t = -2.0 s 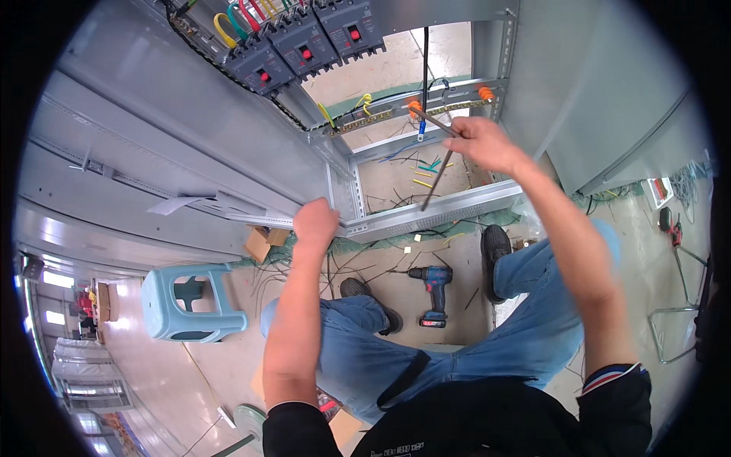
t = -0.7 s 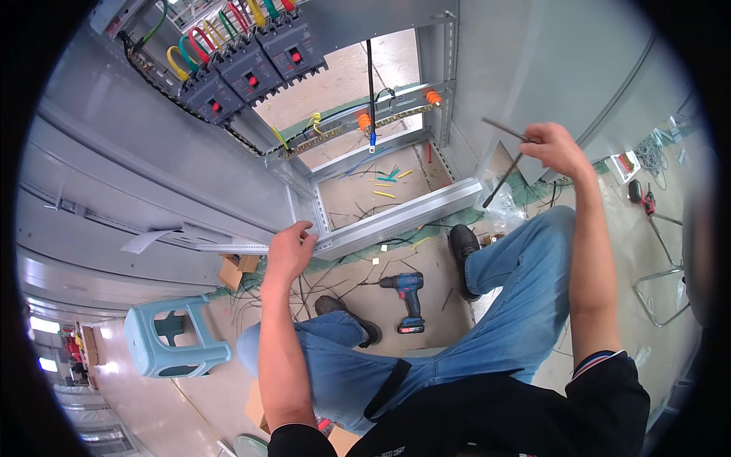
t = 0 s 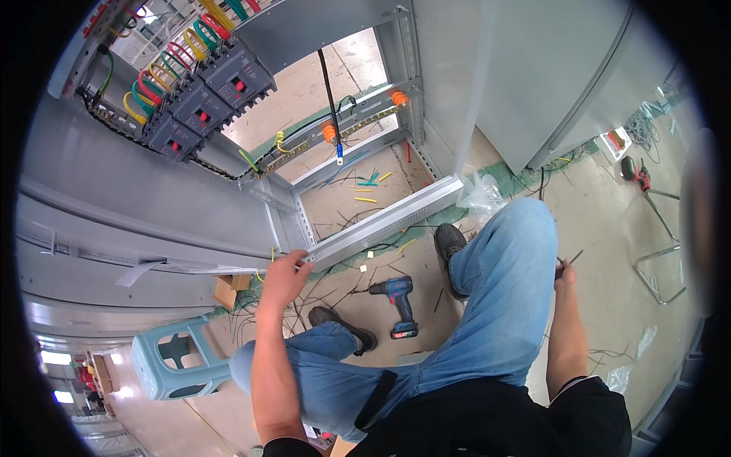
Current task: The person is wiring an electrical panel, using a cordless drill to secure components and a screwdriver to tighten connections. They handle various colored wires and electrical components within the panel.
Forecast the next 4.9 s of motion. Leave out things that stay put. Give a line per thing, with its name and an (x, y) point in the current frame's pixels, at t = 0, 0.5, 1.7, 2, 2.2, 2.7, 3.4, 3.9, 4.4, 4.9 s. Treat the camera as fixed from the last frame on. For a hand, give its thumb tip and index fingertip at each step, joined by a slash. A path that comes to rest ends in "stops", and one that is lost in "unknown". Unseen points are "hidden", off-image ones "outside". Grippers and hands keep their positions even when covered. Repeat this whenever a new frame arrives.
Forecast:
black cable with blue-sleeved lug: (329, 91) (329, 91) (336, 90) (329, 93) (333, 91) (328, 95) (343, 84) (338, 84) (335, 87) (343, 90)
left hand: (311, 266)/(306, 254) (346, 282)/(340, 267) (326, 161)/(322, 153) (337, 147)/(341, 144) (345, 140)/(353, 141) (332, 153)/(341, 152) (340, 147)/(349, 156) (312, 159)/(313, 161) (287, 169)/(291, 167) (346, 165)/(361, 180)
right hand: (566, 256)/(562, 263) (556, 258)/(555, 264) (340, 165)/(342, 168) (336, 184)/(346, 187) (346, 186)/(357, 188) (354, 162)/(360, 171) (343, 113)/(332, 118) (307, 126)/(310, 132) (302, 125)/(305, 131) (337, 137)/(349, 137)

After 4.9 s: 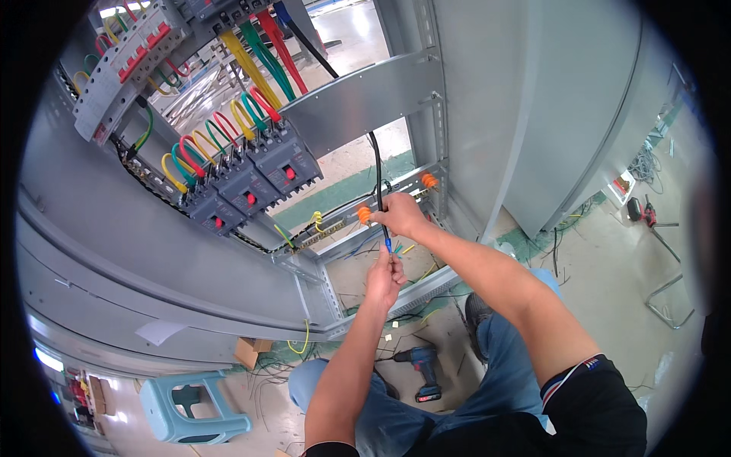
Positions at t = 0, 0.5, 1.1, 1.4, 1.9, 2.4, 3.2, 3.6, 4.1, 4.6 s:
black cable with blue-sleeved lug: (378, 171) (390, 178) (354, 154) (371, 183) (374, 175) (383, 177) (362, 174) (351, 171) (356, 167) (372, 174)
left hand: (380, 244)/(394, 260) (387, 238)/(398, 257) (411, 225)/(418, 246) (410, 233)/(426, 248) (416, 247)/(413, 266) (410, 250)/(420, 270) (386, 231)/(400, 250) (379, 220)/(394, 239) (373, 203)/(390, 225) (391, 232)/(406, 248)
right hand: (372, 218)/(383, 217) (383, 157)/(386, 163) (347, 158)/(355, 161) (350, 166)/(355, 178) (374, 186)/(381, 197) (371, 153)/(367, 173) (311, 52)/(312, 65) (317, 32)/(312, 47) (322, 24)/(310, 36) (372, 164)/(378, 159)

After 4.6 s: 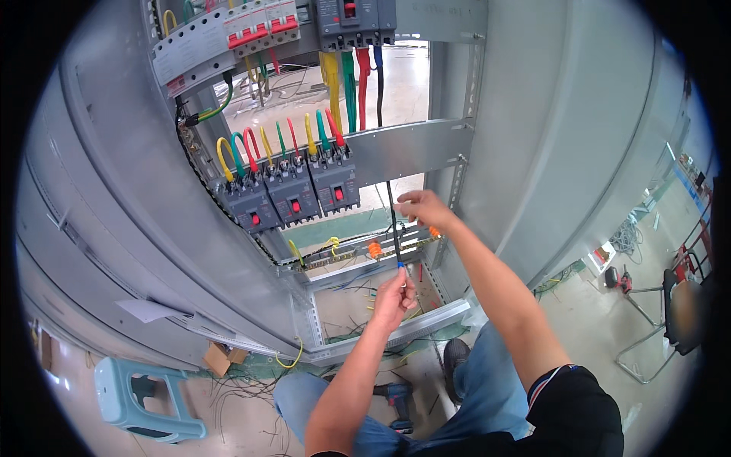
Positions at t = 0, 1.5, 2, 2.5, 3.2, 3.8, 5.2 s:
black cable with blue-sleeved lug: (393, 215) (395, 210) (398, 221) (400, 219) (409, 227) (414, 215) (385, 223)
left hand: (400, 268)/(410, 284) (387, 263)/(393, 283) (386, 236)/(401, 261) (410, 263)/(414, 272) (418, 249)/(403, 263) (418, 240)/(414, 248) (383, 279)/(380, 272)
right hand: (395, 205)/(397, 203) (389, 220)/(392, 234) (395, 203)/(394, 216) (401, 209)/(388, 221) (401, 203)/(399, 217) (406, 197)/(398, 210) (388, 227)/(383, 238)

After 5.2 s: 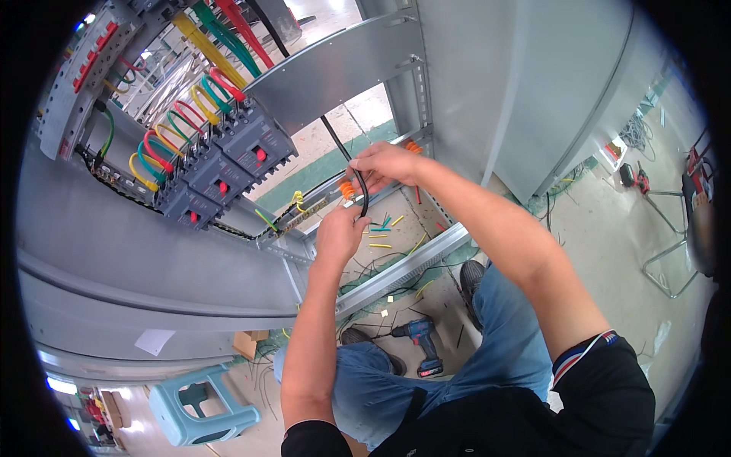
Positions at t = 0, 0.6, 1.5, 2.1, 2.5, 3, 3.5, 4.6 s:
black cable with blue-sleeved lug: (348, 158) (317, 170) (324, 148) (329, 158) (336, 151) (348, 146) (329, 154) (315, 159)
blue cordless drill: (420, 332) (420, 332) (420, 332) (420, 332) (420, 332) (420, 332) (420, 332) (444, 297)
left hand: (365, 221)/(360, 213) (373, 200)/(382, 199) (391, 201)/(392, 207) (353, 172)/(362, 186) (357, 159)/(368, 170) (365, 200)/(366, 179) (360, 198)/(353, 187) (346, 201)/(338, 179)
right hand: (350, 163)/(349, 177) (322, 178)/(330, 191) (335, 167)/(340, 163) (356, 172)/(357, 173) (369, 211)/(376, 217) (361, 209)/(376, 210) (381, 237)/(393, 242) (435, 306)/(436, 306)

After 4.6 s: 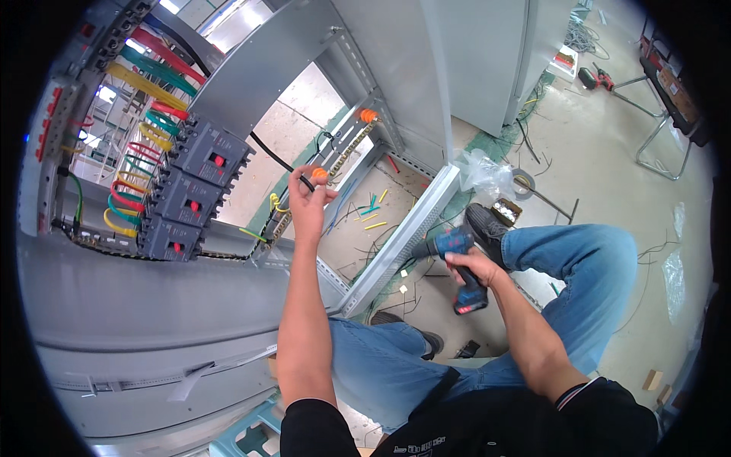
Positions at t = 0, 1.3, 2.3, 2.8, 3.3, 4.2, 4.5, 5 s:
blue cordless drill: (453, 249) (400, 224) (393, 228) (397, 227) (402, 225) (409, 217) (421, 221) (427, 228)
left hand: (322, 188)/(307, 170) (334, 183)/(329, 172) (332, 182)/(330, 173) (331, 174)/(331, 174) (330, 176)/(331, 174) (320, 171)/(323, 177) (280, 171)/(301, 185) (282, 159)/(306, 172)
right hand: (448, 261)/(449, 262) (383, 231)/(384, 229) (374, 235)/(378, 236) (376, 237)/(380, 236) (383, 234)/(385, 233) (394, 226)/(386, 231) (407, 233)/(398, 238) (413, 239)/(405, 242)

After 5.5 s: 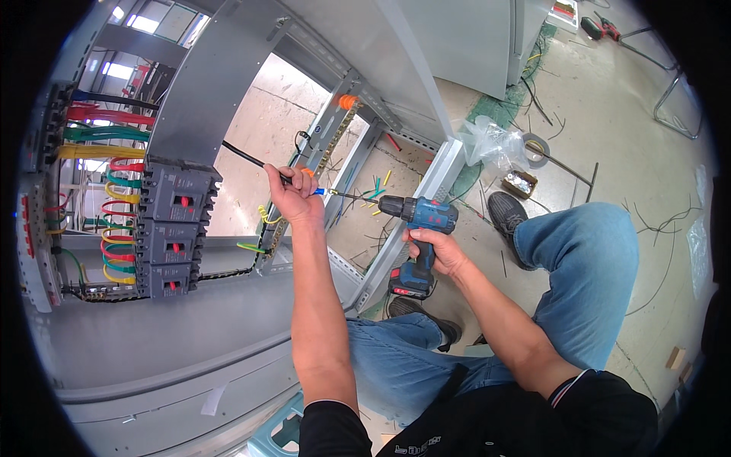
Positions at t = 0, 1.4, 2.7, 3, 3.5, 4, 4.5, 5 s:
black cable with blue-sleeved lug: hidden (260, 151) (256, 144) (255, 142) (257, 138) (257, 142) (255, 143) (275, 144)
blue cordless drill: (428, 218) (406, 222) (394, 227) (392, 226) (392, 226) (397, 226) (392, 220) (422, 208)
right hand: (414, 230)/(407, 233) (390, 236)/(393, 230) (377, 240)/(382, 234) (377, 241)/(380, 228) (377, 240)/(381, 229) (379, 241)/(383, 229) (380, 237)/(384, 224) (408, 227)/(411, 223)

